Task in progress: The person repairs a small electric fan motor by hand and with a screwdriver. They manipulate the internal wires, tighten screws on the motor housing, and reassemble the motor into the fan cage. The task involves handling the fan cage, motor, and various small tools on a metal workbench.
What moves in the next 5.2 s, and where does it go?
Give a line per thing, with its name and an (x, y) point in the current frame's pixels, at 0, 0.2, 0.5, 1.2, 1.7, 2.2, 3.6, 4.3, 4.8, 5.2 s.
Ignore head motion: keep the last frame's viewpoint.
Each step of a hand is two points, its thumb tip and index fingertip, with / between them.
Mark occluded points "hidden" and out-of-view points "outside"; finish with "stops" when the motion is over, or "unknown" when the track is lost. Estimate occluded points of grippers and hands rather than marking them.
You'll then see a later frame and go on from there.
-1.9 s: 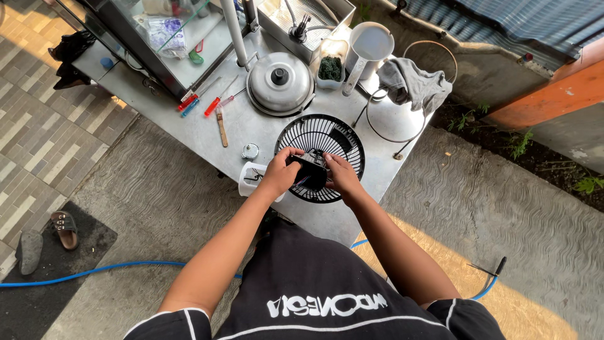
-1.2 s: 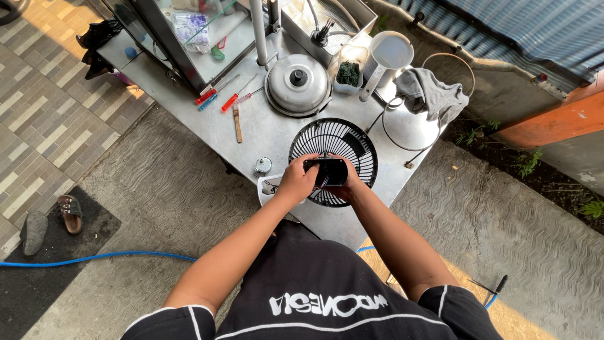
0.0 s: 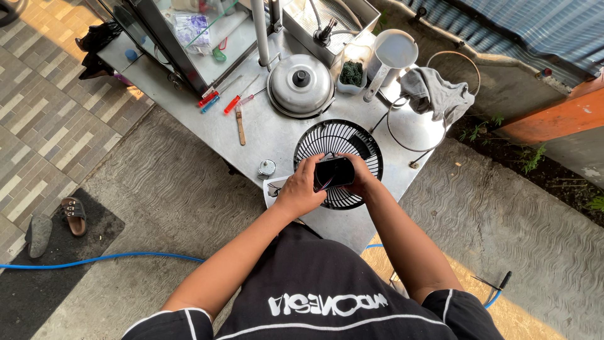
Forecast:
left hand: (321, 191)/(319, 154) (322, 191)/(326, 157) (325, 192)/(328, 156) (336, 206)/(330, 153) (344, 196)/(328, 146) (342, 198)/(329, 148) (337, 201)/(332, 154) (339, 200)/(331, 154) (336, 202)/(323, 158) (335, 203)/(320, 154)

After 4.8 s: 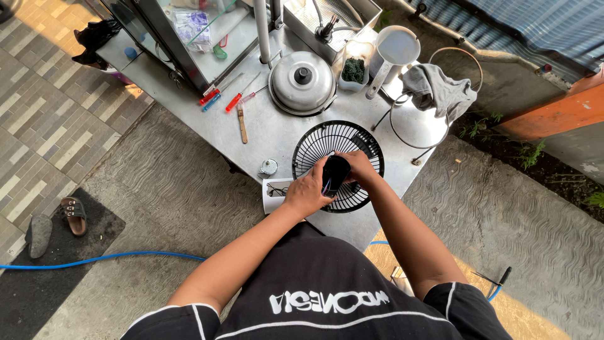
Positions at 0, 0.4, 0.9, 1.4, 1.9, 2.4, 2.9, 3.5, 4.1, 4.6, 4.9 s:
black round fan cage: (338, 166) (334, 166) (347, 157) stops
small metal screw: hidden hidden hidden hidden hidden hidden hidden hidden outside outside (203, 69)
left hand: (337, 200)/(323, 156) (335, 201)/(321, 153) (305, 176)/(298, 175) (224, 167)/(223, 163) (132, 132)/(131, 129) (95, 40)/(95, 36) outside outside outside outside (199, 74)/(202, 87)
right hand: (336, 151)/(335, 164) (348, 145)/(342, 153) (351, 146)/(350, 141) (277, 141)/(277, 136) (191, 108)/(194, 103) (163, 24)/(166, 22) outside outside outside outside (196, 69)/(201, 67)

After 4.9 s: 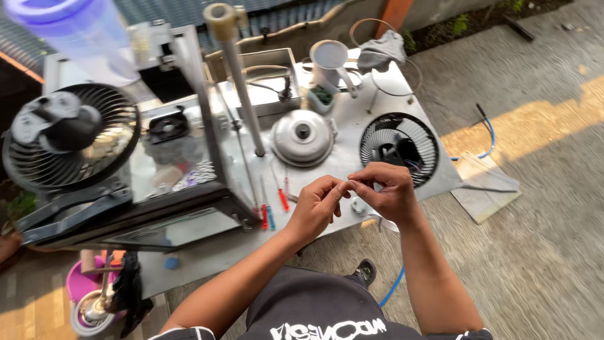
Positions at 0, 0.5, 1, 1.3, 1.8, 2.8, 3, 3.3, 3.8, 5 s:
dark-handled long screwdriver: hidden (400, 151) (400, 151) (400, 151) (400, 151) (404, 133) (404, 131) (426, 114) (435, 130) (441, 114)
small metal screw: (347, 180) (463, 194) (480, 175) (472, 157) (464, 140) (438, 137) (440, 132) (429, 126) (432, 131) (423, 132)
left hand: (345, 187)/(350, 194) (456, 194)/(456, 196) (475, 174)/(470, 179) (469, 157)/(464, 162) (462, 139)/(459, 145) (437, 137)/(434, 140) (441, 133)/(436, 134) (431, 130)/(425, 127) (431, 134)/(429, 132) (420, 137)/(416, 136)
right hand: (351, 183)/(353, 178) (470, 200)/(471, 194) (484, 178)/(487, 174) (479, 159)/(483, 156) (470, 141)/(474, 136) (415, 139)/(406, 126) (415, 131)/(406, 125) (441, 110)/(428, 111) (454, 121)/(440, 122) (459, 104)/(445, 99)

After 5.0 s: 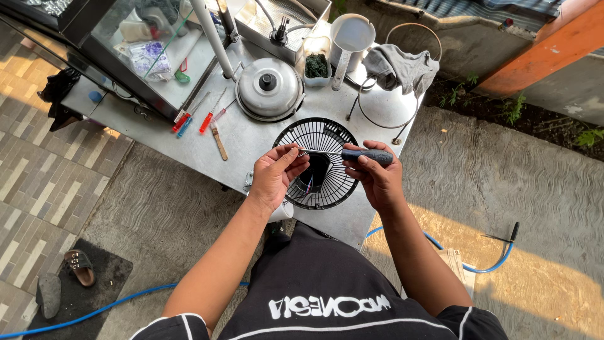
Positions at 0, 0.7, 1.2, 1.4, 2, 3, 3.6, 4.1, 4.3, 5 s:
black plastic motor housing: (314, 170) (306, 174) (309, 184) (309, 187) (311, 186) (316, 181) stops
white plastic fan base: (281, 211) (281, 211) (261, 210) (262, 211) (261, 211) (254, 213) stops
dark-handled long screwdriver: (349, 154) (348, 178) (321, 195) (315, 196) (316, 193) (324, 193) (321, 190) (318, 189) stops
left hand: (294, 151)/(297, 149) (294, 160)/(293, 139) (294, 183)/(299, 160) (296, 185)/(301, 160) stops
right hand: (363, 156)/(366, 143) (352, 182)/(363, 175) (313, 193)/(320, 185) (307, 194)/(313, 185) (305, 191)/(312, 182) (318, 187)/(334, 206) (308, 186)/(330, 199) (305, 185)/(325, 199) (305, 192)/(326, 179) (301, 183)/(324, 194)

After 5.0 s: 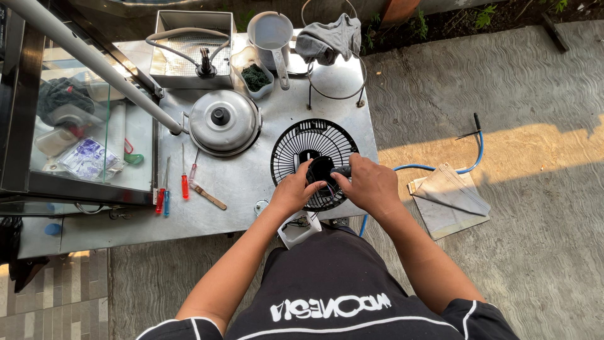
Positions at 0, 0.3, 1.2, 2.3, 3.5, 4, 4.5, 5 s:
black plastic motor housing: (321, 172) (321, 172) (322, 173) (327, 172) (323, 182) stops
dark-handled long screwdriver: (342, 171) (339, 168) (338, 172) (346, 171) (332, 177) (331, 179) stops
left hand: (326, 185)/(310, 160) (325, 185)/(310, 160) (328, 185)/(314, 159) (341, 181)/(336, 168) (329, 183)/(330, 172) (332, 188)/(330, 175) (328, 190)/(333, 174) (332, 190)/(334, 180)
right hand: (333, 176)/(356, 173) (333, 173)/(354, 147) (329, 177)/(351, 176) (333, 176)/(366, 183) (340, 185)/(327, 169) (326, 188)/(342, 178) (333, 191)/(344, 180) (335, 193)/(336, 185)

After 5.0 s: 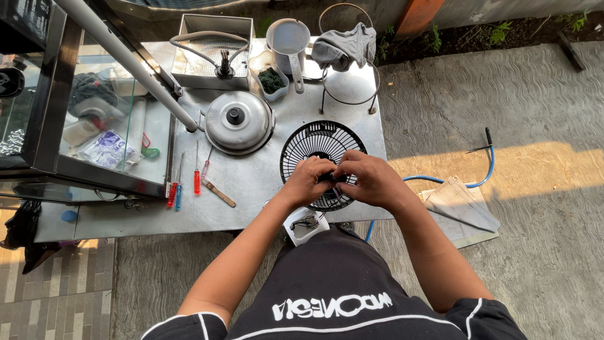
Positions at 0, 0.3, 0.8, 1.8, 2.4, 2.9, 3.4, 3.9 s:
dark-handled long screwdriver: (336, 177) (334, 176) (333, 174) (334, 175) (331, 177) (341, 181) (345, 185) (341, 187)
left hand: (336, 186)/(338, 176) (337, 186)/(333, 172) (329, 182)/(334, 166) (332, 184)/(331, 168) (317, 205)/(321, 156) (334, 203)/(332, 164) (335, 207)/(334, 167) (336, 209)/(332, 168)
right hand: (338, 186)/(339, 178) (330, 184)/(344, 175) (334, 183)/(344, 173) (333, 189)/(337, 169) (330, 187)/(326, 174) (350, 188)/(346, 179) (347, 192)/(349, 183) (346, 197)/(350, 194)

